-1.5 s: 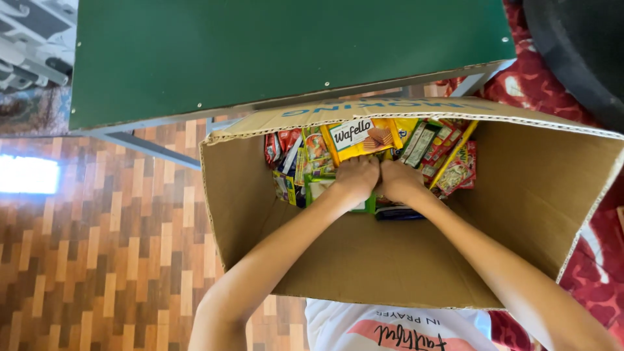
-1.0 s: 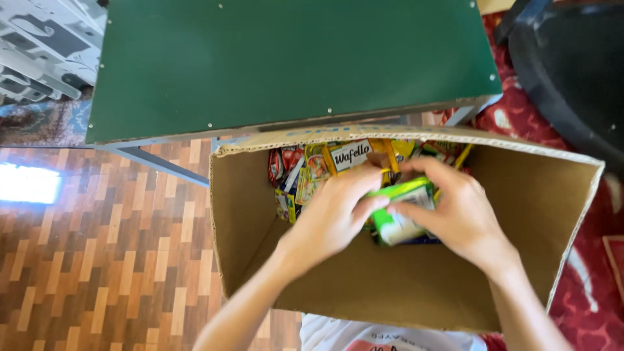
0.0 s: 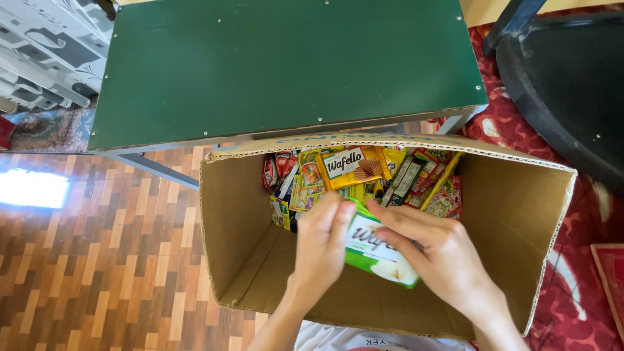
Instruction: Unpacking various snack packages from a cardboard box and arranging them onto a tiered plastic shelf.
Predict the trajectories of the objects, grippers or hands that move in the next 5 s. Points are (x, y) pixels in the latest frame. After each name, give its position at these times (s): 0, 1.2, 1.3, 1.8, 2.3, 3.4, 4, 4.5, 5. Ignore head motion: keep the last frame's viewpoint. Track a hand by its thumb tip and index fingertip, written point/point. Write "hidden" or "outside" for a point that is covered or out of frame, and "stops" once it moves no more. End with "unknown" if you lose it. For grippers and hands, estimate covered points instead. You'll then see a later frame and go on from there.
green Wafello wafer pack: (378, 244) (382, 231) (386, 225) (416, 199) (537, 115) hidden hidden hidden hidden
left hand: (351, 203)/(341, 218) (358, 211)/(361, 201) (352, 205)/(355, 194) (399, 212)/(357, 172) (459, 151)/(387, 57) unknown
right hand: (380, 236)/(371, 205) (414, 224)/(423, 187) (391, 243)/(428, 172) (415, 216)/(506, 153) (502, 142)/outside unknown

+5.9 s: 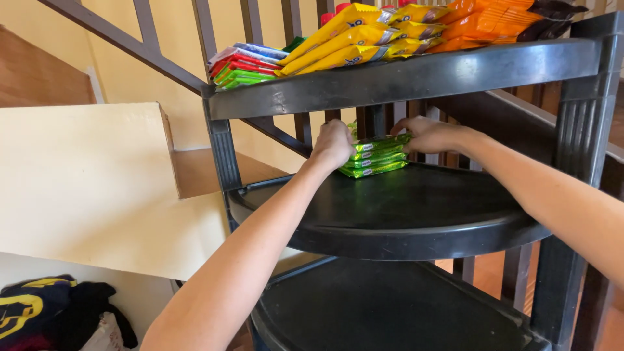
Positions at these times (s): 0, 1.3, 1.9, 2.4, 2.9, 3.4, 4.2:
green Wafello wafer pack: (376, 144) (378, 150) (339, 182) hidden hidden hidden hidden
left hand: (355, 149)/(349, 143) (343, 164)/(367, 149) (322, 325)/(329, 301) outside outside outside outside
right hand: (404, 151)/(394, 133) (403, 164)/(390, 151) (367, 249)/(351, 210) outside outside outside outside

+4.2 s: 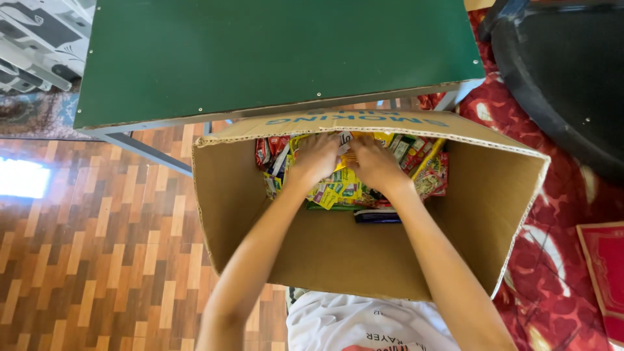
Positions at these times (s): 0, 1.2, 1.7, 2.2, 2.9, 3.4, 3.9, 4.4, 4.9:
yellow Wafello wafer pack: (344, 148) (369, 235) (363, 239) (366, 228) (388, 224) (386, 246) (388, 250) (398, 242) (427, 215)
left hand: (336, 161)/(338, 148) (361, 231)/(361, 222) (348, 234)/(348, 225) (361, 237)/(353, 202) (350, 223)/(338, 200) (347, 226)/(348, 238) (349, 242)/(341, 252) (354, 224)/(342, 238) (363, 193)/(349, 183)
right hand: (351, 174)/(349, 154) (377, 244)/(378, 218) (385, 244)/(384, 226) (372, 247)/(387, 204) (411, 224)/(425, 198) (439, 223)/(429, 241) (454, 224)/(439, 246) (471, 217)/(461, 239) (465, 247)/(492, 206)

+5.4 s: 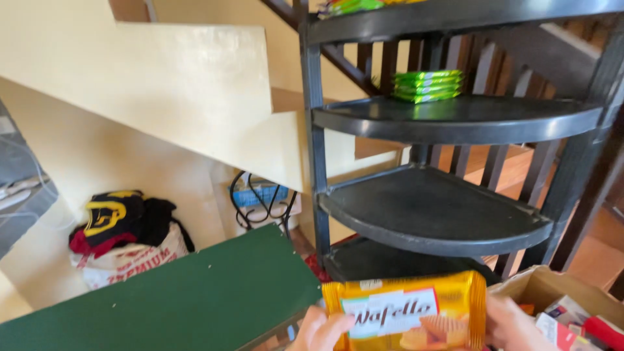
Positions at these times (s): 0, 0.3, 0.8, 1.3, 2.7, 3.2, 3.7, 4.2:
yellow Wafello wafer pack: (404, 314) (440, 174) (442, 76) (433, 94) (402, 97) (433, 98) (461, 92) (463, 90)
left hand: (364, 334)/(350, 304) (392, 235)/(382, 190) (420, 107)/(409, 95) (393, 116)/(396, 108) (366, 117)/(381, 110) (385, 115)/(405, 112) (416, 115)/(444, 110) (413, 117)/(442, 107)
right hand: (468, 337)/(477, 281) (493, 222)/(513, 155) (478, 94)/(477, 82) (461, 110)/(457, 102) (428, 114)/(401, 111) (450, 105)/(446, 113) (485, 98)/(465, 104) (495, 100)/(466, 97)

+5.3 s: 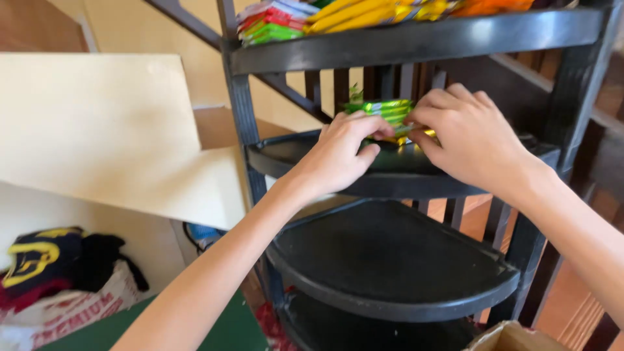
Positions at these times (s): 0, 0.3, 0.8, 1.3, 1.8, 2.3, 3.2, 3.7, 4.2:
left hand: (376, 148)/(389, 136) (343, 235)/(333, 219) outside outside outside outside outside outside outside
right hand: (417, 142)/(415, 130) (353, 218)/(351, 209) outside outside outside outside outside outside outside

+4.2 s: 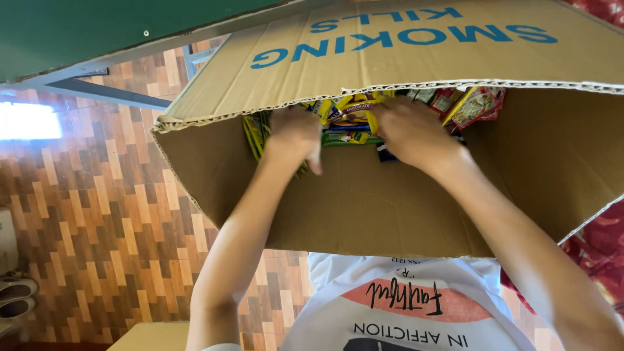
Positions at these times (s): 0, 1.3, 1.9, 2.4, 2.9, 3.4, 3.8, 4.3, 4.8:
yellow Presto snack pack: (372, 117) (381, 109) (374, 109) (370, 112) (369, 115) (387, 111) (370, 131) (373, 131) (400, 130)
dark green snack packet: hidden (410, 114) hidden hidden hidden (401, 124) hidden hidden hidden
left hand: (312, 152)/(304, 120) (337, 109)/(346, 99) (316, 119)/(314, 108) (355, 123)/(339, 117) (345, 139)/(345, 123) (343, 151)/(329, 132) (349, 128)/(354, 115) (350, 121)/(349, 122) (341, 107)/(343, 113)
right hand: (386, 135)/(380, 117) (446, 78)/(448, 62) (388, 131)/(374, 117) (388, 130)/(377, 117) (373, 97)/(376, 87) (434, 88)/(434, 77) (390, 143)/(374, 120) (397, 146)/(387, 127) (419, 156)/(420, 125)

